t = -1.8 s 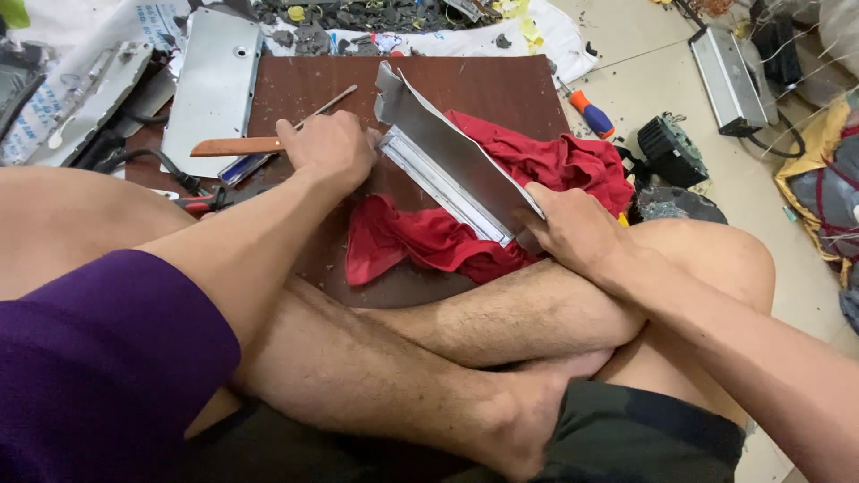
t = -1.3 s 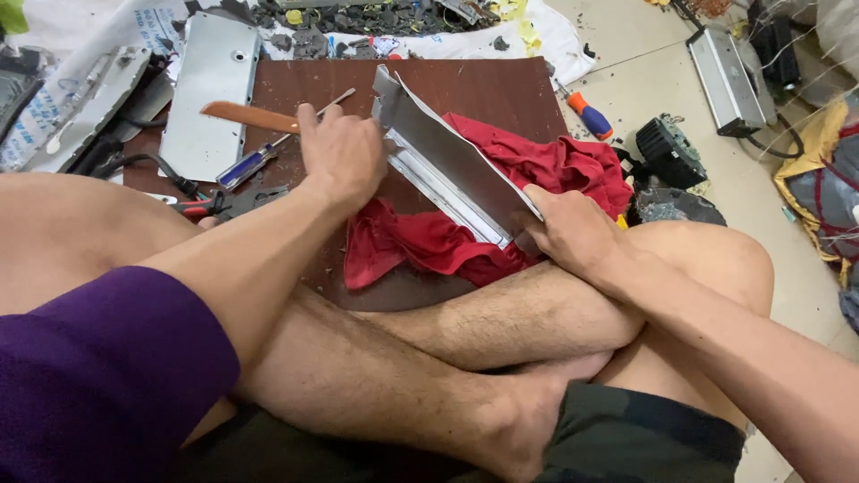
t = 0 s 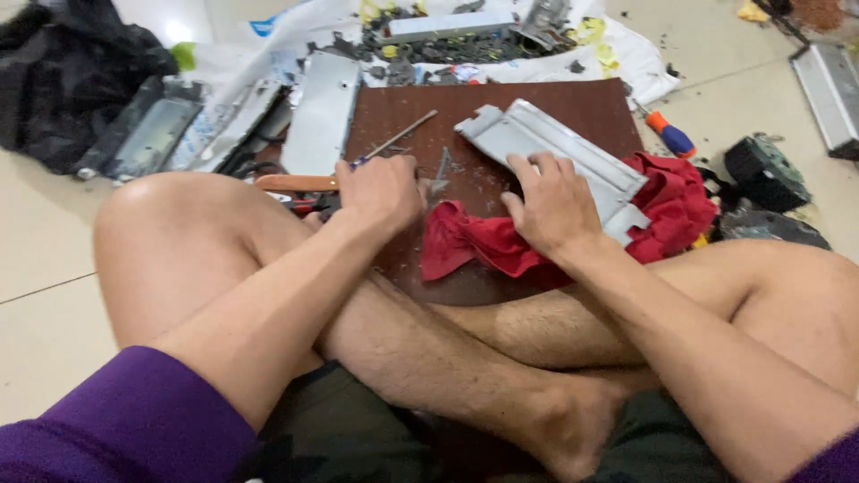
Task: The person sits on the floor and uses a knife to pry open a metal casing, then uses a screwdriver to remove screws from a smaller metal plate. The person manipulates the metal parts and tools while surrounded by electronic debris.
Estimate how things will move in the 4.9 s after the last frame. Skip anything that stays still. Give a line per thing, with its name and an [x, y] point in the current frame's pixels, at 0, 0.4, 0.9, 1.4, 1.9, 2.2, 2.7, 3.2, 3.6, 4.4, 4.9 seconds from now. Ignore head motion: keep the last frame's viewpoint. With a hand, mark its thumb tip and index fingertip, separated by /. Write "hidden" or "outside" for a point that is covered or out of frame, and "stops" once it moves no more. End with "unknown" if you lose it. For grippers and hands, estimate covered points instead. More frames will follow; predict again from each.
knife with orange wooden handle: [326, 184] [321, 190] [339, 166] [358, 147] [348, 155] [332, 166] [336, 179] [383, 211] [401, 222] [394, 223] [397, 229]
bent silver metal casing: [553, 161] [532, 195] [532, 197] [530, 201] [528, 197] [522, 198] [565, 150] [556, 176] [563, 166] stops
left hand: [415, 183]/[407, 184] [405, 188]/[406, 187] [417, 203]/[411, 204] [416, 189]/[411, 193] [412, 189]/[407, 195] [403, 194]/[397, 200] [435, 166]/[419, 169] [460, 222]/[452, 225] [467, 227]/[467, 234] [464, 226]/[461, 237] [472, 235]/[466, 241]
right hand: [507, 197]/[513, 157] [530, 239]/[515, 235] [494, 243]/[501, 227] [490, 244]/[497, 228] [492, 239]/[503, 233] [569, 180]/[600, 151] [598, 173]/[596, 177] [529, 218]/[538, 220] [522, 215]/[540, 221] [503, 213]/[529, 215] [519, 210]/[544, 216]

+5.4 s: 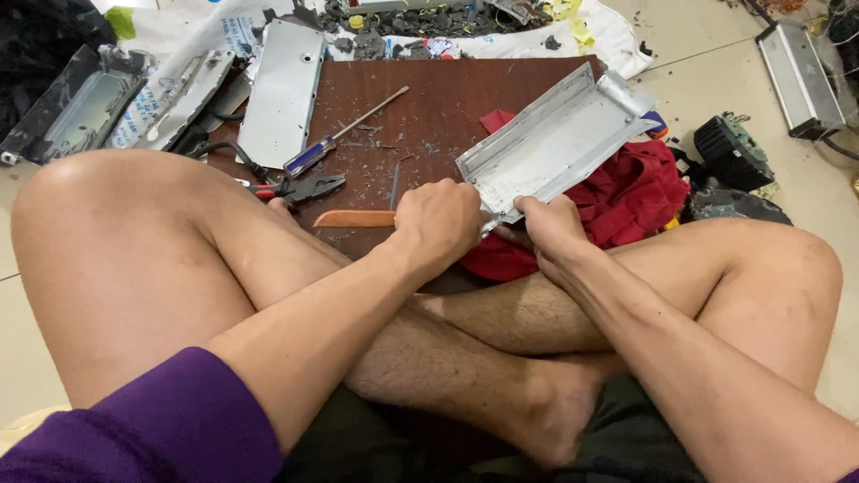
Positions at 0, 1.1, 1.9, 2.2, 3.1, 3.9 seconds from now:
knife with orange wooden handle: [383, 219] [377, 194] [299, 188] [314, 171] [355, 180] [346, 189]
bent silver metal casing: [554, 145] [543, 156] [528, 97] [553, 183] stops
left hand: [463, 214]/[456, 218] [450, 199]/[451, 208] [396, 149]/[382, 150] [407, 163]/[401, 164] [426, 208]/[418, 211] [427, 212]/[416, 212]
right hand: [515, 195]/[538, 202] [517, 199]/[534, 204] [575, 119]/[580, 95] [610, 161]/[603, 148] [488, 223]/[509, 199] [485, 221]/[509, 199]

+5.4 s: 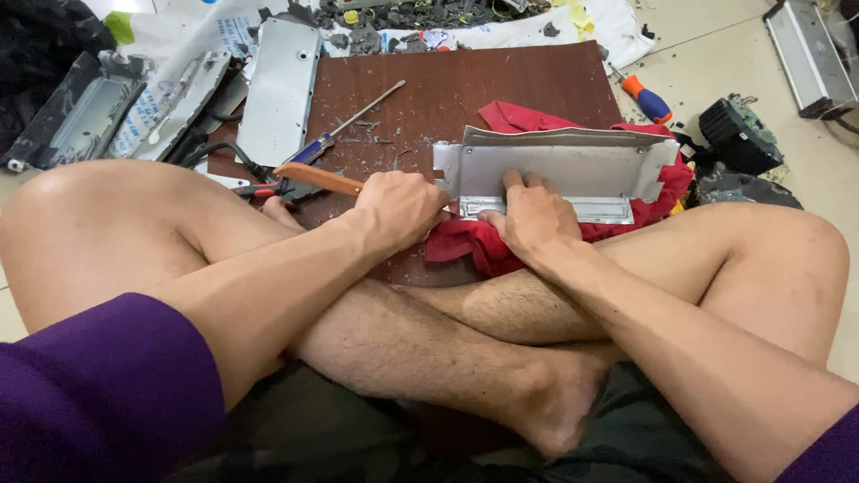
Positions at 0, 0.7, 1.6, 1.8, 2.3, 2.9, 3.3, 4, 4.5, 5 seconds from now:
knife with orange wooden handle: [349, 186] [350, 186] [381, 164] [380, 167] [362, 179] [360, 208] [367, 223] stops
left hand: [434, 211]/[418, 212] [427, 206]/[420, 205] [444, 195]/[439, 204] [446, 194]/[443, 200] [436, 201]/[425, 200] [440, 202]/[431, 207] [445, 205]/[444, 211] stops

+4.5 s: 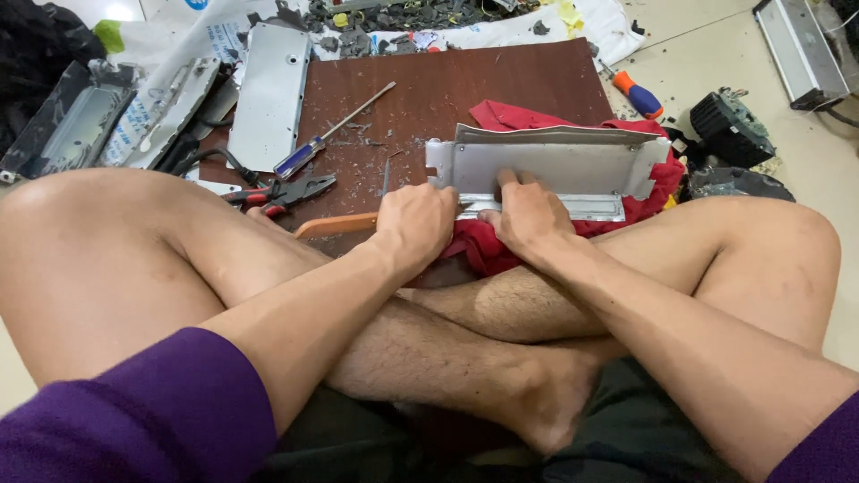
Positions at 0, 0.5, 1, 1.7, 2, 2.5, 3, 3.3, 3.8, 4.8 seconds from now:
knife with orange wooden handle: [365, 221] [364, 224] [362, 226] [359, 223] [363, 221] [362, 222] [375, 194] [358, 213] stops

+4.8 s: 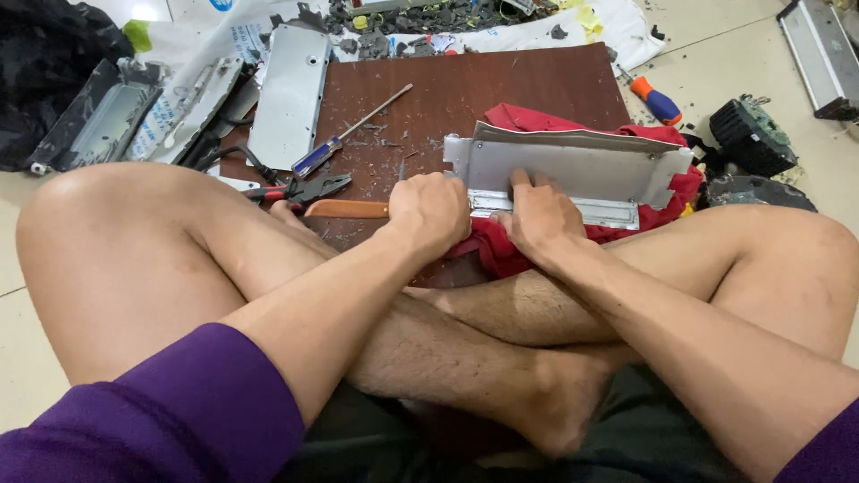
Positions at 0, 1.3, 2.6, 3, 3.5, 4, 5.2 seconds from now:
bent silver metal casing: [566, 173] [566, 164] [594, 141] [591, 140] [586, 130] [585, 131] [592, 129]
right hand: [501, 214]/[519, 189] [553, 179]/[533, 215] [562, 155]/[591, 186] [560, 175]/[549, 174] [547, 165]/[569, 187] [543, 167]/[557, 170] [552, 173]/[563, 185]

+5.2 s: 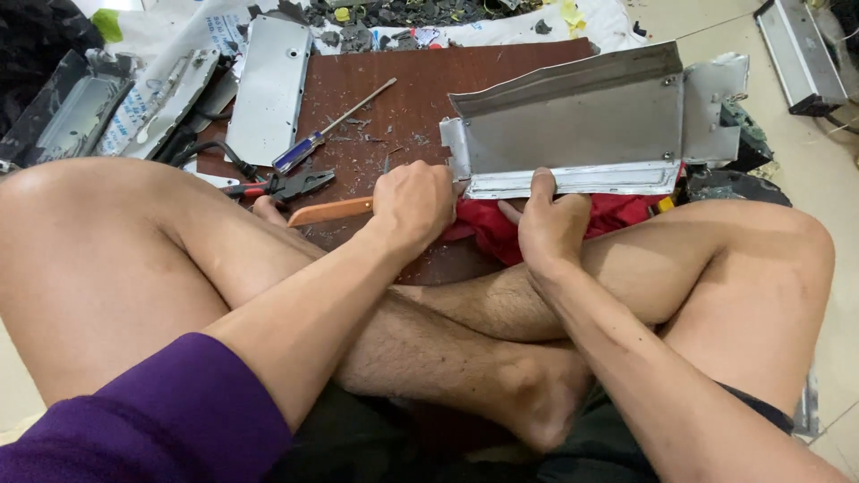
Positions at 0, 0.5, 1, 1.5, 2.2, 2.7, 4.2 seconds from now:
knife with orange wooden handle: [362, 205] [363, 210] [361, 216] [359, 228] [373, 207] [392, 168] [306, 189]
bent silver metal casing: [580, 127] [577, 127] [576, 125] [576, 123] [572, 136] [542, 147] [510, 156]
left hand: [444, 190]/[435, 197] [446, 199]/[432, 204] [453, 194]/[436, 200] [456, 189]/[440, 197] [471, 190]/[456, 192] [506, 188]/[495, 190] [454, 163]/[419, 157]
right hand: [540, 170]/[551, 182] [538, 166]/[550, 183] [539, 167]/[550, 184] [540, 171]/[554, 183] [532, 182]/[531, 188] [500, 205]/[485, 192] [510, 162]/[510, 174]

